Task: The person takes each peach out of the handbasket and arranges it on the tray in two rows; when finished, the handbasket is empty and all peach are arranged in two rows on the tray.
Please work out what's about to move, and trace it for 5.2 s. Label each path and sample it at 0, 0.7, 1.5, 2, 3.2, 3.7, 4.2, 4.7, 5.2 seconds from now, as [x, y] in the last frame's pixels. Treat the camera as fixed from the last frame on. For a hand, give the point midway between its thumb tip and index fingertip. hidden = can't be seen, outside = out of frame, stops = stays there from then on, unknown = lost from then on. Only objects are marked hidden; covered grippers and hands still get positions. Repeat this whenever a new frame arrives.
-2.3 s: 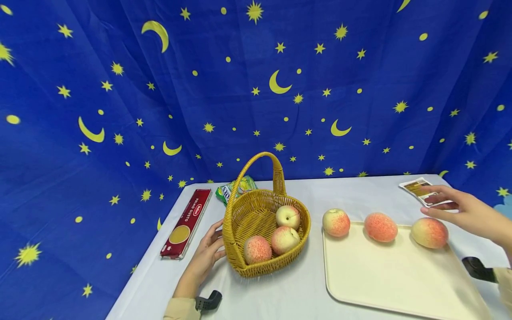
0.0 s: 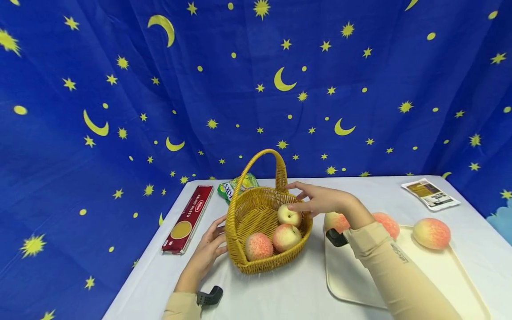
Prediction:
peach: [290, 215] [290, 215] [278, 215] [274, 216] [262, 219] [262, 214] [266, 206] [272, 199] [287, 195]
right hand: [284, 198] [279, 199] [272, 203] [267, 206] [254, 215] [255, 208] [259, 201] [266, 195] [281, 193]

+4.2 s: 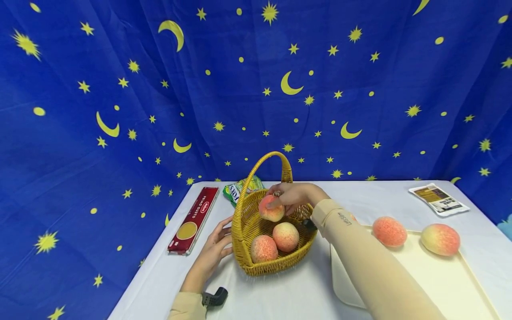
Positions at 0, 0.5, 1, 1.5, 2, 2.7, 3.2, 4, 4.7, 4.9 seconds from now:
peach: [271, 208] [278, 201] [293, 198] [315, 203] [333, 211] [345, 232] [353, 247] [353, 262] stops
right hand: [264, 203] [272, 197] [287, 196] [310, 200] [328, 209] [340, 231] [348, 248] [350, 266] stops

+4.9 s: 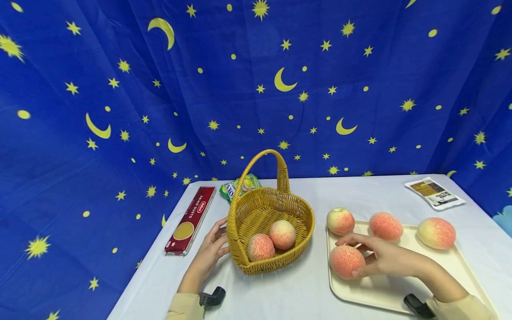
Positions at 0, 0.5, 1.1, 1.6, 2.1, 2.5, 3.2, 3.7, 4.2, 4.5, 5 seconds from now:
peach: [282, 235] [282, 235] [282, 235] [282, 235] [283, 235] [283, 236] [281, 222] [283, 215] [288, 207] [291, 205] [303, 204]
right hand: [346, 260] [346, 252] [308, 221] [277, 216] [267, 223] [269, 229] [271, 217] [273, 212] [280, 205] [282, 205] [297, 200]

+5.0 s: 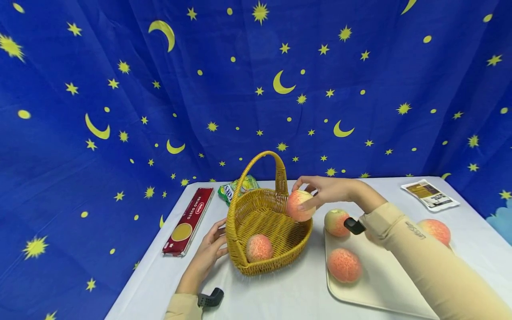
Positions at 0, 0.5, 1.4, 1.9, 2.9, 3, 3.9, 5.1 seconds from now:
peach: [301, 205] [326, 204] [374, 222] [387, 232] [403, 252] [403, 254] [401, 266] [400, 269]
right hand: [295, 201] [318, 200] [366, 220] [382, 229] [395, 248] [395, 249] [397, 263] [394, 267]

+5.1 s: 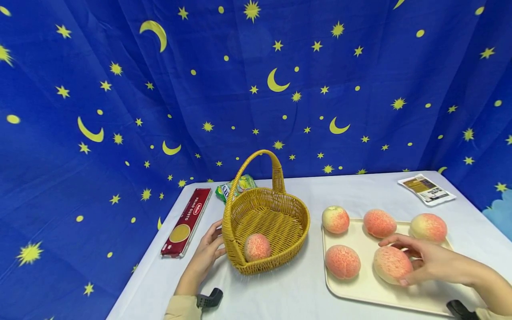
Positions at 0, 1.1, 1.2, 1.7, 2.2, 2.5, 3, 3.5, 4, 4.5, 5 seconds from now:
peach: [257, 247] [257, 247] [257, 247] [257, 247] [257, 247] [257, 247] [257, 247] [257, 247] [257, 248] [256, 226] [257, 215]

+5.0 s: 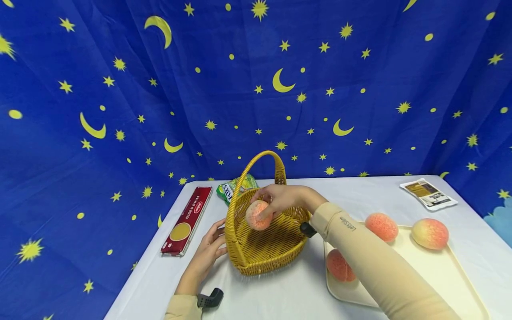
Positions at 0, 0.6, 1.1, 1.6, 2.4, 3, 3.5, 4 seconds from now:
peach: [258, 215] [269, 202] [289, 198] [332, 203] [405, 228] [428, 250] [446, 267] hidden
right hand: [253, 212] [265, 196] [284, 189] [326, 193] [403, 216] unknown

